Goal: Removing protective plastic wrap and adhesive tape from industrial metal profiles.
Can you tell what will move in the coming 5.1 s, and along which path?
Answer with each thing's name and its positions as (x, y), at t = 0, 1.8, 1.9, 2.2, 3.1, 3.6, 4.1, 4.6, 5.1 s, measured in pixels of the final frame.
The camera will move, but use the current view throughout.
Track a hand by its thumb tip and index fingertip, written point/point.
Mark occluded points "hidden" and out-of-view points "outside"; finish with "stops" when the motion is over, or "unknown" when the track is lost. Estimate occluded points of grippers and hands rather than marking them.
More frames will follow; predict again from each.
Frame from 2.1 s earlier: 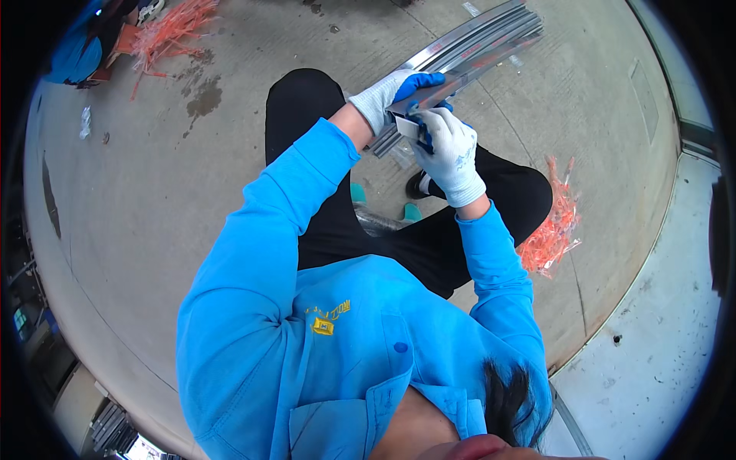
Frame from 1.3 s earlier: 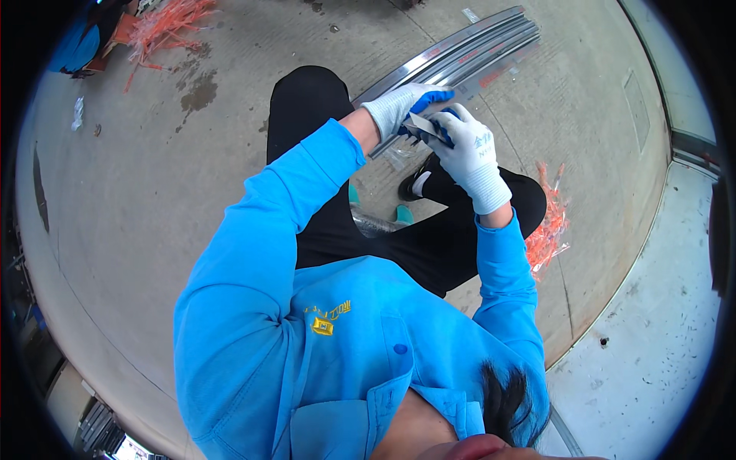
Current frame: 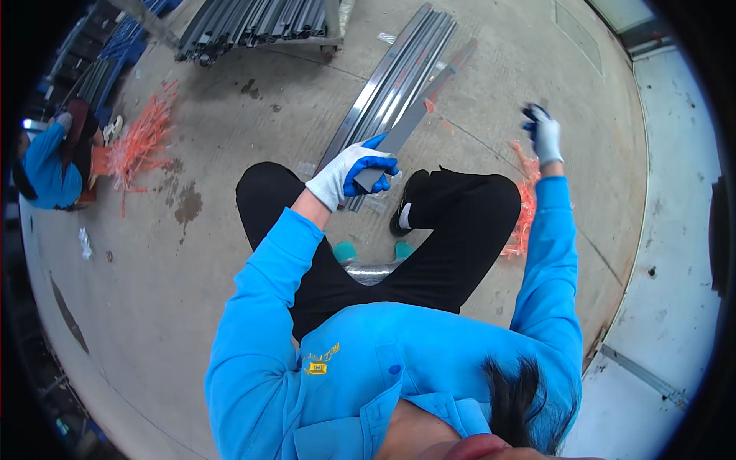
long gray metal profile: (416, 112) (280, 62) (282, 61) (326, 76) (257, 137) (163, 172) (172, 144) (280, 36) (288, 29)
small scraper blade: (532, 109) (486, 39) (462, 34) (355, 79) hidden hidden hidden (512, 105) (462, 98)
clear and orange film strip: (437, 110) (345, 50) (344, 53) (342, 81) (539, 163) (613, 252) (583, 202) (474, 92) (437, 114)
left hand: (389, 155)/(395, 143) (266, 71)/(263, 57) (269, 71)/(266, 58) (297, 80)/(297, 69) (116, 214)/(114, 191) (114, 253)/(111, 239) (144, 248)/(143, 245) (268, 85)/(258, 81) (283, 87)/(264, 88)
right hand: (535, 109)/(527, 105) (457, 42)/(453, 31) (441, 46)/(441, 32) (362, 90)/(368, 85) (648, 247)/(644, 251) (649, 283)/(651, 279) (609, 216)/(612, 215) (502, 111)/(506, 100) (454, 106)/(457, 97)

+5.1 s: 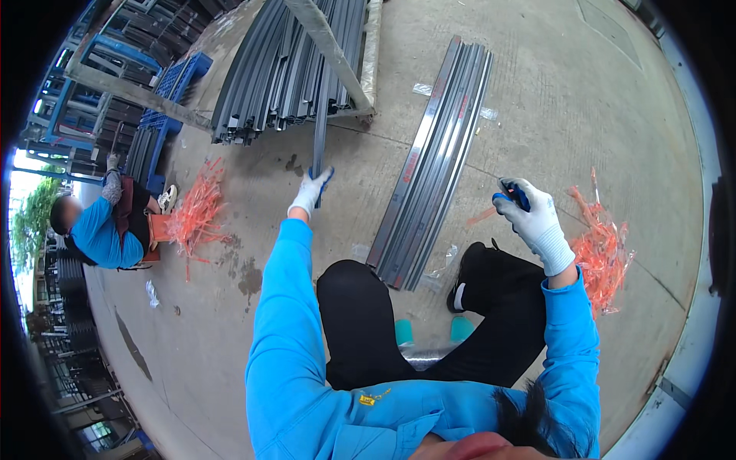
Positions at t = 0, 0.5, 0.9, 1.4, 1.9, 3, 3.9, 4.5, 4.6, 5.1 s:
long gray metal profile: (322, 103) (333, 83) hidden hidden hidden hidden hidden hidden hidden hidden
long gray metal profile: hidden hidden hidden (458, 183) (453, 177) (445, 208) (425, 220) stops
small scraper blade: (509, 191) (508, 192) hidden hidden hidden (494, 252) (407, 290) (400, 288) (398, 285) (460, 246)
clear and orange film strip: (483, 215) (475, 212) (484, 192) (528, 208) hidden hidden hidden hidden hidden hidden
clear and orange film strip: hidden hidden hidden hidden hidden (447, 205) (429, 208) stops
left hand: (330, 170)/(312, 168) (318, 142)/(312, 141) (383, 193)/(378, 194) (416, 274)/(414, 275) (419, 276)/(416, 274) (410, 237)/(431, 248) (395, 245)/(421, 236) (395, 247)/(421, 238) (395, 244)/(421, 238) (393, 240)/(419, 246)
right hand: (500, 205)/(505, 188) (501, 205)/(502, 189) (502, 201)/(504, 191) (578, 201)/(575, 193) (617, 310)/(613, 312) (489, 265)/(489, 247) (414, 308)/(415, 289) (410, 303)/(409, 289) (409, 297)/(408, 284) (443, 261)/(439, 243)

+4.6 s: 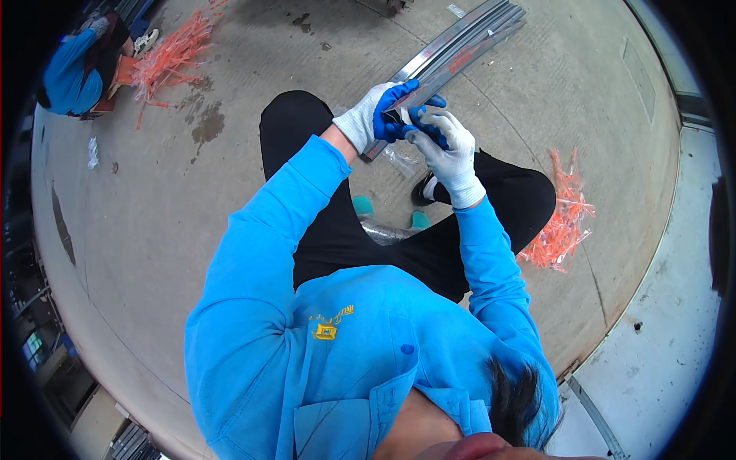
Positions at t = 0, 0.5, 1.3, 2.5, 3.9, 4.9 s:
small scraper blade: (406, 117) (477, 103) (416, 122) (441, 105) (427, 114) (438, 113)
left hand: (415, 79)/(436, 88) (411, 77)/(429, 97) (425, 85)/(443, 89) (420, 91)/(435, 97) stops
right hand: (412, 135)/(418, 119) (459, 108)/(454, 97) (427, 134)/(432, 116) (442, 116)/(446, 95) (426, 129)/(438, 116) (447, 117)/(449, 98)

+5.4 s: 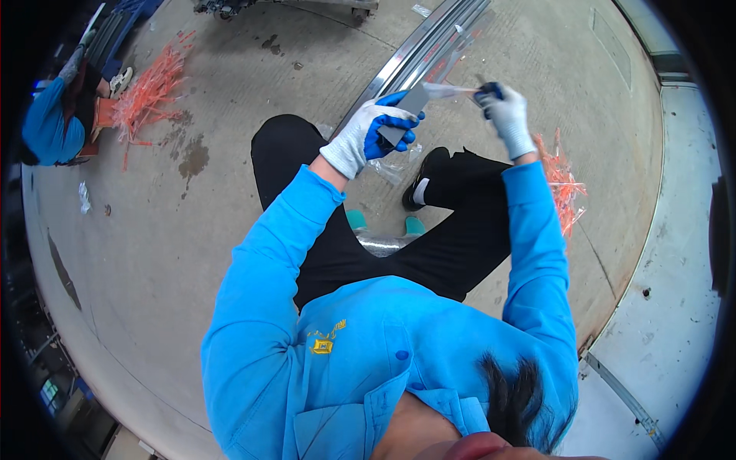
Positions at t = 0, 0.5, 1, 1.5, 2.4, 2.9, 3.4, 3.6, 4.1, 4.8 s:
long gray metal profile: (425, 87) (441, 79) (433, 80) (378, 37) (351, 42) (367, 50) (362, 49) (354, 65) (315, 53) (247, 97)
small scraper blade: (483, 83) (483, 61) (482, 38) (425, 37) (583, 118) (524, 91) hidden hidden hidden (606, 238)
clear and orange film strip: (451, 90) (482, 103) (483, 82) (498, 42) (515, 119) (533, 82) (576, 121) (587, 156) (603, 215) hidden
left hand: (405, 115)/(417, 106) (396, 116)/(410, 102) (332, 161)/(361, 117) (336, 56)/(350, 16) (215, 79)/(218, 66) (233, 82)/(233, 68) (171, 89)/(178, 69) (160, 92)/(168, 75) (201, 103)/(204, 96) (153, 195)/(155, 184)
right hand: (488, 98)/(485, 92) (605, 162)/(602, 154) (490, 48)/(474, 55) (405, 35)/(398, 41) (573, 118)/(567, 111) (517, 91)/(513, 90) (610, 158)/(607, 158) (630, 208)/(625, 212) (589, 252)/(583, 257) (600, 227)/(598, 222)

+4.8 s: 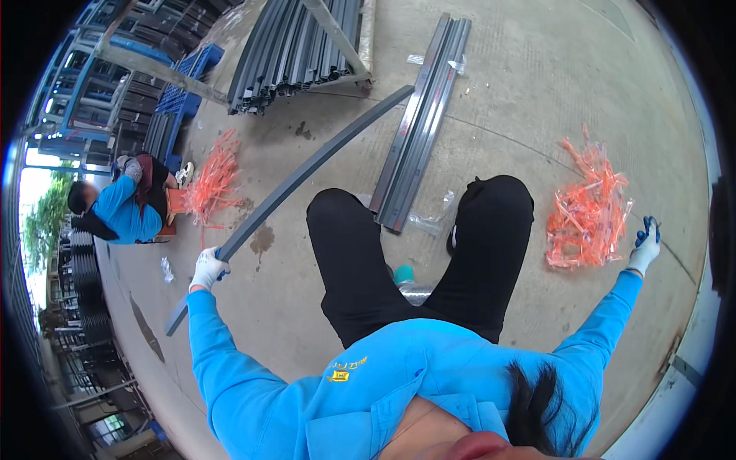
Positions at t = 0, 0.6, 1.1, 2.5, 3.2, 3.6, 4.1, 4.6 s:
long gray metal profile: (287, 185) (279, 90) (327, 67) hidden hidden hidden hidden hidden
small scraper blade: (655, 223) (434, 113) (437, 117) (458, 128) (453, 129) (455, 128) (457, 130) (460, 133)
left hand: (225, 268)/(226, 260) (267, 178)/(262, 174) (326, 75)/(301, 66) (386, 209)/(377, 199) (406, 230)/(420, 220) (398, 202)/(402, 183) (443, 221)/(435, 199) (424, 225)/(422, 221)
right hand: (645, 214)/(644, 209) (434, 121)/(433, 114) (433, 125)/(436, 119) (453, 134)/(459, 133) stops

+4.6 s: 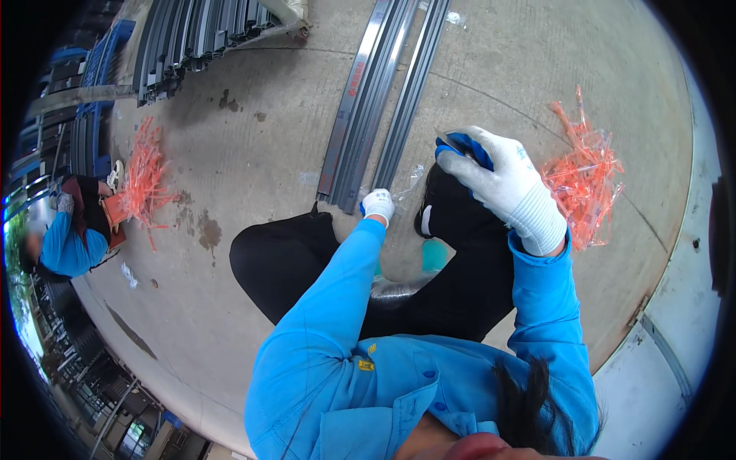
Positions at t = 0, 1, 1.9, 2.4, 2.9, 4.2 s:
long gray metal profile: (412, 92) (370, 147) (361, 155) (367, 145) (360, 160) (360, 156)
long gray metal profile: (417, 93) (394, 128) (394, 128) (394, 128) (394, 128) hidden
small scraper blade: (450, 144) (375, 257) (347, 258) (340, 249) (349, 253) (341, 245)
left hand: (385, 196)/(383, 191) (343, 190)/(369, 190) (337, 190)/(360, 196) (340, 182)/(357, 185) (329, 190)/(352, 186) (330, 189)/(350, 175)
right hand: (451, 159)/(457, 152) (380, 273)/(377, 247) (367, 269)/(360, 256) (360, 258)/(352, 249) (367, 266)/(362, 251) (354, 261)/(349, 239)

